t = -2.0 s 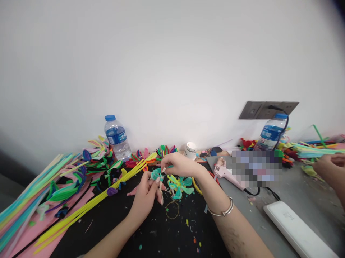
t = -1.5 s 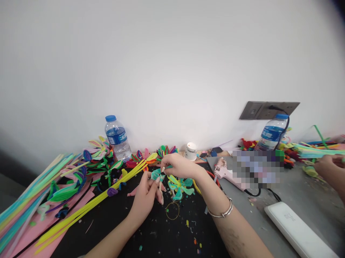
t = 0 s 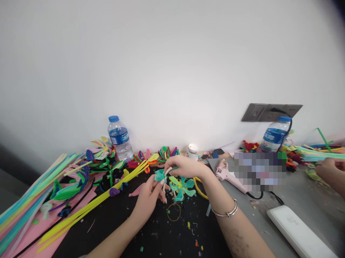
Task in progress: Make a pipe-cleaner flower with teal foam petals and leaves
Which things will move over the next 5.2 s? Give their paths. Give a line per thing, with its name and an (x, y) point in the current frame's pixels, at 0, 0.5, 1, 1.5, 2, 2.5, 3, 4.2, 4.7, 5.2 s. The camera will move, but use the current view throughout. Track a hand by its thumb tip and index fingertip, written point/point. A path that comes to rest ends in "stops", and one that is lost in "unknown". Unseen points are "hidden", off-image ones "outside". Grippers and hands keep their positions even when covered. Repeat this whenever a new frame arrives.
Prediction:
pink pipe-cleaner stem with teal leaves: (162, 178) (162, 178) (162, 178) (162, 178) (162, 177) (161, 178) (161, 177) (166, 170) (170, 166) (168, 183)
left hand: (165, 180)/(164, 182) (166, 180)/(166, 180) (167, 181)/(167, 181) (166, 181)/(166, 179) (164, 181)/(164, 181) (164, 181)/(164, 181) (163, 179)/(163, 182) (168, 183)/(166, 193) (168, 184)/(167, 192) (170, 185)/(170, 183)
right hand: (171, 173)/(166, 175) (171, 174)/(166, 177) (170, 175)/(166, 177) (171, 175)/(166, 177) (169, 175)/(162, 170) (168, 174)/(163, 172) (167, 173)/(163, 169) (171, 157)/(172, 159) (176, 149)/(176, 153) (168, 168)/(169, 170)

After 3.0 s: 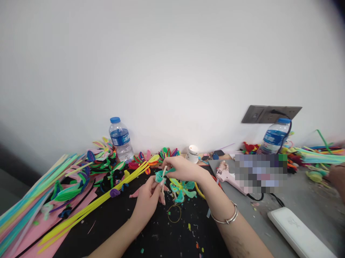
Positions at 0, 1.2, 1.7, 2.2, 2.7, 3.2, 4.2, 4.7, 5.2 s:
pink pipe-cleaner stem with teal leaves: (162, 178) (167, 171) (171, 167) (169, 184) (166, 181) (163, 182) stops
pink hot glue gun: (229, 176) (229, 176) (229, 176) (229, 176) (229, 176) (225, 176) (216, 177) (205, 187) (202, 177)
left hand: (164, 181)/(164, 183) (169, 184)/(167, 194) (169, 185)/(168, 194) (171, 187)/(171, 184) (170, 185)/(167, 177) (169, 185)/(166, 180) (163, 180)/(165, 176) (167, 183)/(164, 176) (168, 184)/(166, 177)
right hand: (168, 174)/(164, 170) (172, 158)/(172, 160) (177, 150)/(177, 154) (169, 169)/(170, 171) (220, 167)/(217, 162) (230, 183)/(233, 174) (212, 184)/(211, 187) (208, 196)/(201, 192) (207, 186)/(205, 188)

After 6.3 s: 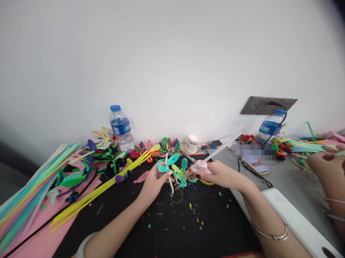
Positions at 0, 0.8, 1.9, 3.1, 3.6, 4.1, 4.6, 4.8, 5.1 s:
pink pipe-cleaner stem with teal leaves: (167, 167) (168, 167) (168, 167) (171, 170) (168, 169) (161, 164) (163, 166) (167, 168) (172, 174)
teal and yellow pipe-cleaner flower: (182, 174) (182, 174) (196, 174) (205, 173) (203, 176) (189, 177) (179, 183) (180, 190) (180, 190)
pink hot glue gun: (201, 168) (201, 168) (212, 158) (221, 160) (227, 167) stops
left hand: (173, 171)/(170, 165) (173, 171)/(170, 165) (173, 171)/(170, 165) (176, 175)/(172, 168) (175, 173)/(171, 166) (165, 165)/(162, 160) (168, 169)/(165, 161) (173, 173)/(169, 164) (175, 179)/(173, 171)
right hand: (203, 175)/(210, 179) (202, 174)/(208, 178) (210, 167)/(205, 165) (226, 166)/(227, 160) (200, 165)/(198, 162) (186, 162)/(184, 162) (184, 157)/(184, 158) (180, 164)/(179, 162) (175, 172)/(175, 171)

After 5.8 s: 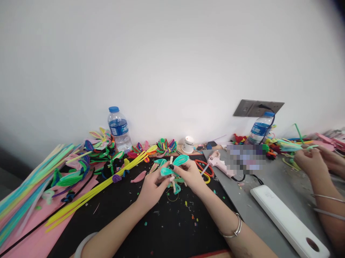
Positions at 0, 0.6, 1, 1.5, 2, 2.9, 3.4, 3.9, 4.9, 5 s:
pink pipe-cleaner stem with teal leaves: (172, 169) (177, 165) (175, 168) (172, 172) (169, 176) (171, 173) (189, 155) (188, 183) (194, 177) (194, 176)
teal and yellow pipe-cleaner flower: (175, 184) (175, 184) (175, 184) (175, 184) (175, 184) (175, 184) (175, 184) (175, 184) (163, 166) (163, 166)
left hand: (172, 177)/(171, 162) (167, 173)/(168, 162) (164, 173)/(168, 165) (164, 173)/(167, 169) (165, 176)/(169, 179) (161, 172)/(164, 175) (157, 167)/(160, 164) unknown
right hand: (172, 166)/(171, 168) (179, 161)/(178, 165) (177, 165)/(174, 171) (174, 169)/(173, 178) (171, 172)/(176, 183) (173, 167)/(178, 176) (191, 151)/(189, 158) (188, 179)/(197, 185) (193, 174)/(201, 179) (193, 174)/(202, 179)

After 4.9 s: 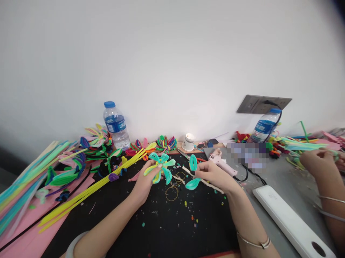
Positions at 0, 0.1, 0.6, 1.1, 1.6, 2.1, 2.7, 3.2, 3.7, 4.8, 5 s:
pink pipe-cleaner stem with teal leaves: (194, 176) (194, 175) (182, 183) (183, 185) (183, 185) (184, 185) stops
teal and yellow pipe-cleaner flower: (161, 167) (161, 167) (168, 174) (170, 176) (171, 177) (170, 176) (171, 176) (169, 175) stops
left hand: (162, 165)/(161, 165) (163, 165)/(162, 165) (169, 171)/(169, 171) (172, 174)/(169, 176) (173, 178)/(166, 180) (172, 179)/(166, 178) (173, 179)/(169, 177) (172, 177)/(168, 175) (172, 176)/(171, 170) (171, 176)/(166, 176) (170, 176)/(168, 174)
right hand: (194, 174)/(202, 179) (193, 173)/(202, 179) (184, 181)/(191, 186) (184, 184)/(192, 187) (184, 184)/(191, 188) (184, 184)/(192, 187) (184, 184)/(192, 187) (184, 184)/(191, 187) (183, 181)/(190, 186) (183, 182)/(186, 187) (183, 183)/(186, 187)

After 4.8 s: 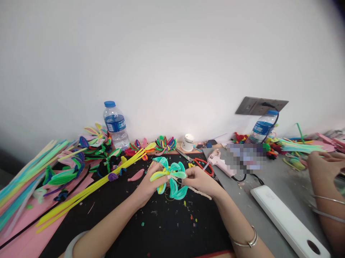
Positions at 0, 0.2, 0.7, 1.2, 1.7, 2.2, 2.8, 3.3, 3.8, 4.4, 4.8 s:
left hand: (171, 176)/(166, 176) (170, 176)/(167, 174) (171, 175)/(170, 170) (168, 173)/(168, 167) (167, 172)/(168, 166) (169, 175)/(168, 170) (170, 175)/(171, 169) (170, 176)/(171, 171) (170, 176)/(170, 171) stops
right hand: (183, 183)/(186, 187) (182, 183)/(185, 187) (181, 181)/(184, 186) (180, 179)/(182, 184) (183, 170)/(190, 184) (181, 181)/(180, 185) (179, 186)/(175, 184) unknown

